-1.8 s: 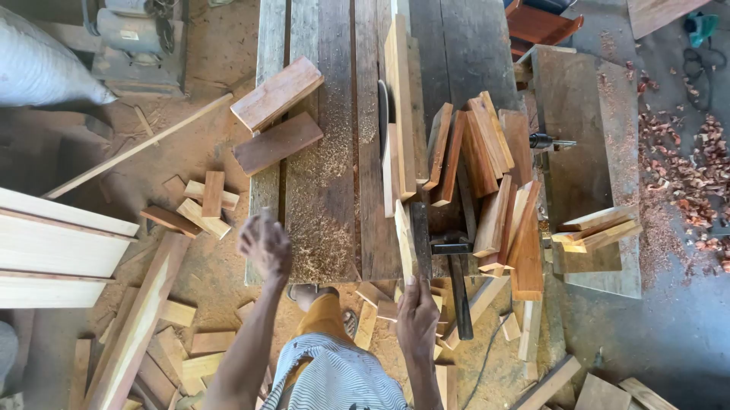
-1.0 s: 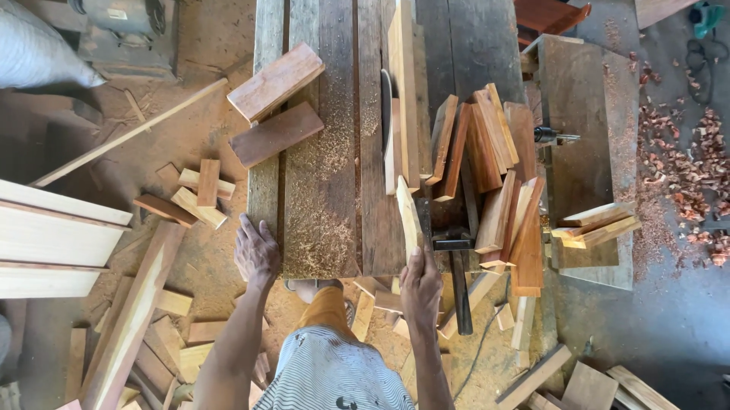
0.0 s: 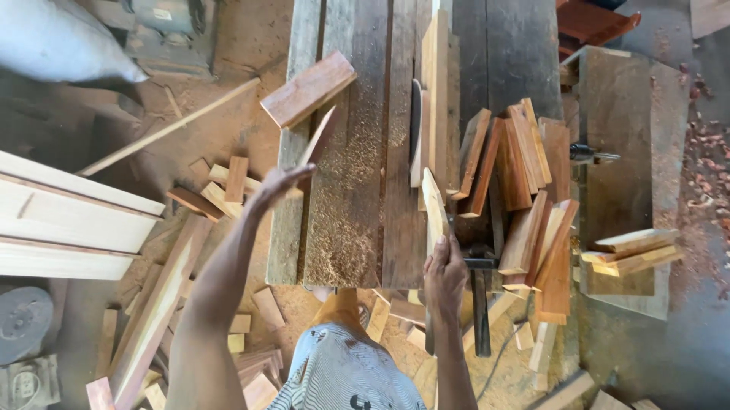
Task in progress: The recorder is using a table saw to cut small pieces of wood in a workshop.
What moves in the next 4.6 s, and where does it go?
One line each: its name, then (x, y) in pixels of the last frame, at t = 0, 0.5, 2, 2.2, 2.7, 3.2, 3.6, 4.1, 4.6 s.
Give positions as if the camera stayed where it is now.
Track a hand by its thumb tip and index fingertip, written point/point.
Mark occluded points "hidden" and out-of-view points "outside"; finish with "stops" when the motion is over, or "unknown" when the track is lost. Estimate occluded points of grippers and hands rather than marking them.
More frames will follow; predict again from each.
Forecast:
pale wooden push stick: (435, 212) (433, 203) (470, 156) (489, 266) (438, 316) (434, 300) (432, 288) (431, 275) (435, 268)
dark reddish wood block: (316, 146) (319, 187) (411, 216) (427, 214) (452, 219) (448, 226) (442, 215) (440, 204) (443, 183)
pale pink wood block: (419, 142) (419, 142) (427, 63) (430, 82) stops
left hand: (312, 170)/(303, 178) (312, 225)/(316, 193) (408, 257)/(395, 223) (424, 241)/(409, 215) (414, 219)/(407, 197) (415, 219)/(406, 198) (417, 210)/(409, 192) (418, 203)/(413, 194) (326, 120)/(302, 89)
right hand: (442, 236)/(434, 235) (440, 223)/(437, 213) (484, 201)/(477, 186) (502, 326)/(499, 297) (445, 370)/(446, 341) (437, 353)/(442, 328) (438, 338)/(443, 314) (435, 324)/(441, 306) (440, 314)/(445, 297)

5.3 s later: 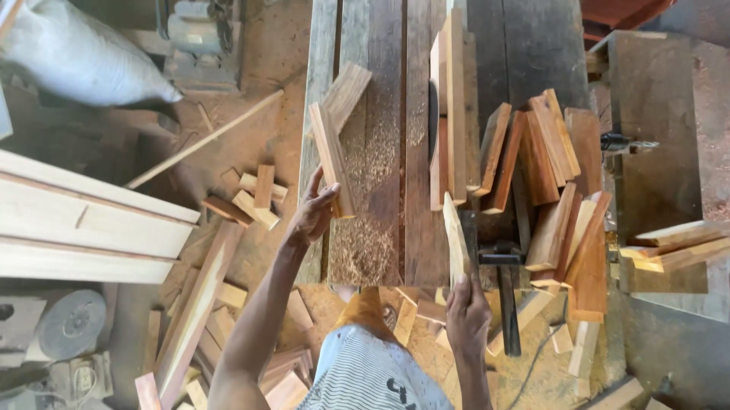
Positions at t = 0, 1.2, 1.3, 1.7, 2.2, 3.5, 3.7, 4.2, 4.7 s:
pale wooden push stick: (456, 240) (457, 223) (459, 220) (460, 212) (456, 197) (456, 170) (455, 165) (465, 156) (463, 321)
dark reddish wood block: (438, 164) (438, 164) (438, 164) (438, 164) (438, 164) (442, 110) (441, 104) (437, 91) (438, 96)
pinkish wood block: (331, 159) (344, 260) (358, 262) (413, 258) (427, 240) (436, 224) (436, 224) (431, 228) (433, 209)
pale pink wood block: (438, 71) (438, 71) (438, 71) (438, 71) (438, 71) (441, 51) (440, 47) (439, 43) hidden
left hand: (335, 189)/(326, 163) (334, 290)/(329, 272) (351, 296)/(343, 283) (405, 293)/(398, 274) (435, 281)/(417, 251) (441, 248)/(433, 225) (440, 248)/(433, 226) (435, 245)/(427, 224) (436, 227)/(430, 207)
right hand: (460, 279)/(459, 270) (465, 257)/(465, 240) (467, 254)/(470, 237) (470, 241)/(467, 230) (467, 224)/(469, 216) (465, 196)/(468, 185) (465, 188)/(467, 180) (483, 186)/(473, 181) (478, 383)/(476, 353)

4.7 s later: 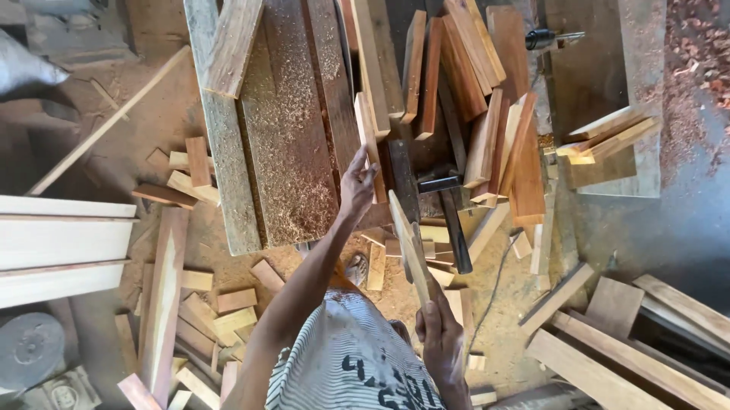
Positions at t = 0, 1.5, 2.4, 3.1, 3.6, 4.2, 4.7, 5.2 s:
pale wooden push stick: (409, 251) (396, 240) (391, 221) (388, 202) (387, 197) (383, 196) (383, 189) (380, 179)
pinkish wood block: (368, 146) (365, 141) (354, 122) (343, 99) stops
tan grained wood block: (233, 46) (233, 46) (233, 46) (236, 49) (247, 170) (283, 198) stops
left hand: (376, 165)/(366, 145) (374, 160)/(361, 137) (370, 144)/(359, 122) (245, 99)/(204, 59) (266, 198)/(242, 193) (297, 224)/(280, 217) (290, 210)/(277, 201) (293, 215)/(282, 206)
right hand: (431, 304)/(428, 277) (412, 291)/(413, 273) (404, 271)/(408, 250) (398, 253)/(403, 229) (399, 244)/(401, 226) (395, 238)/(398, 220) (392, 231)/(382, 239) (394, 219)/(391, 210)

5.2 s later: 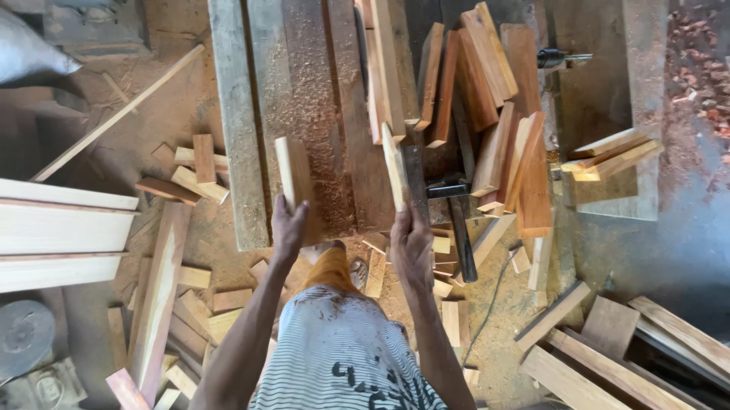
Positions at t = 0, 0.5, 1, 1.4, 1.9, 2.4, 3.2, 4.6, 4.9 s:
pale wooden push stick: (395, 170) (398, 166) (400, 157) (400, 153) (399, 146) (397, 145) (397, 133) (393, 114) (391, 105)
pinkish wood block: (374, 88) (374, 88) (374, 88) (374, 88) (374, 88) (374, 88) (374, 88) (366, 42) (362, 34)
tan grained wood block: (294, 188) (261, 197) (269, 200) (258, 186) (258, 185) (343, 185) (310, 279) (312, 253) (325, 247)
left hand: (304, 202)/(293, 193) (260, 213)/(262, 195) (279, 212)/(252, 194) (267, 191)/(251, 177) (273, 202)/(255, 186) (342, 211)/(350, 189) (297, 290)/(296, 285) (309, 261)/(302, 259) (324, 252)/(318, 251)
right hand: (406, 209)/(402, 203) (409, 198)/(400, 214) (410, 195)/(414, 177) (408, 190)/(413, 171) (407, 180)/(413, 162) (410, 174)/(414, 160) (407, 163)/(408, 153) (406, 142)/(409, 130) (402, 129)/(404, 122)

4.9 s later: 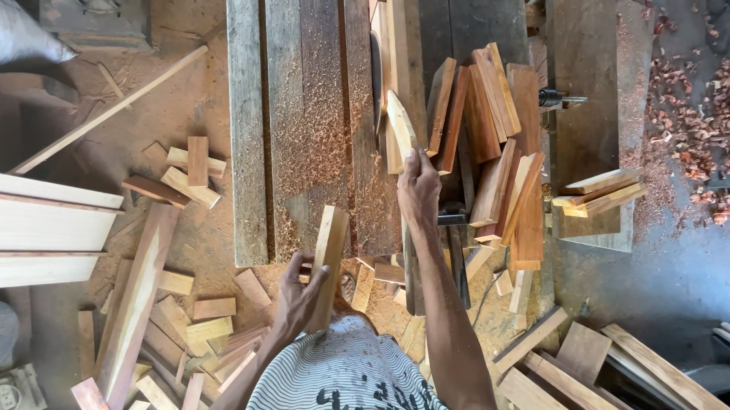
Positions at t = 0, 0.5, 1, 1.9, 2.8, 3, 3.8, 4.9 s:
pale wooden push stick: (403, 128) (405, 108) (422, 315) (432, 284) (443, 274) (447, 267) (425, 269) hidden
pinkish wood block: (382, 57) (383, 41) (387, 48) (387, 48) (387, 48) (387, 48) (387, 48) hidden
tan grained wood block: (327, 264) (337, 261) (347, 199) (390, 179) (392, 170) (393, 166) (388, 162) (345, 229)
left hand: (324, 268)/(317, 266) (337, 265)/(329, 264) (349, 205)/(339, 192) (387, 180)/(377, 163) (385, 169)/(377, 154) (384, 168)/(375, 153) (384, 160)/(376, 151) (338, 270)/(343, 247)
right hand: (413, 153)/(413, 144) (419, 136)/(414, 131) (420, 336)/(419, 312) (419, 335)/(420, 310) (419, 321)/(419, 296) (420, 319)/(422, 294) (415, 309)/(415, 288) unknown

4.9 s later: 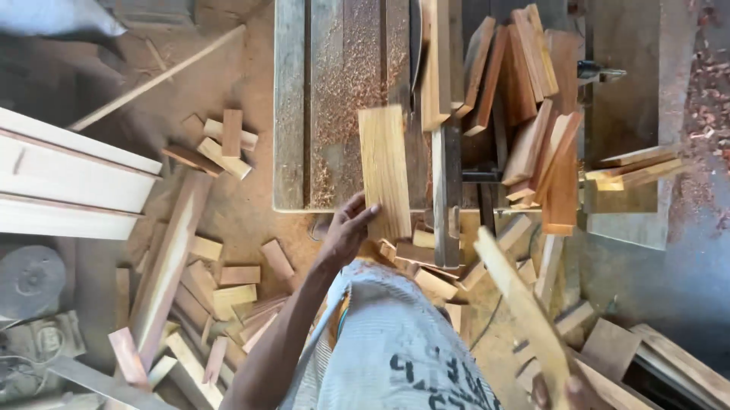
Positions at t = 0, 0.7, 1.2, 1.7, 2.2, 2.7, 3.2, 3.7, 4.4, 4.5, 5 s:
pale wooden push stick: hidden hidden outside (729, 211) (692, 219) (389, 229) (367, 229) stops
tan grained wood block: (384, 171) (421, 157) (495, 204) (532, 281) (506, 211) (274, 231) (256, 237) (287, 185) (282, 156) stops
steel try square with black handle: (489, 143) (489, 143) (489, 143) (489, 143) (489, 143) (489, 143) (489, 143) (511, 202) (382, 187) (372, 174) (354, 162)
left hand: (377, 207)/(381, 190) (417, 193)/(463, 205) (471, 222)/(503, 256) (501, 276)/(509, 326) (439, 190)/(444, 180) (287, 253)/(284, 224) (240, 245)/(233, 221) (189, 184)/(253, 155) (180, 144)/(245, 124) (181, 147)/(242, 125) (197, 161)/(224, 137)

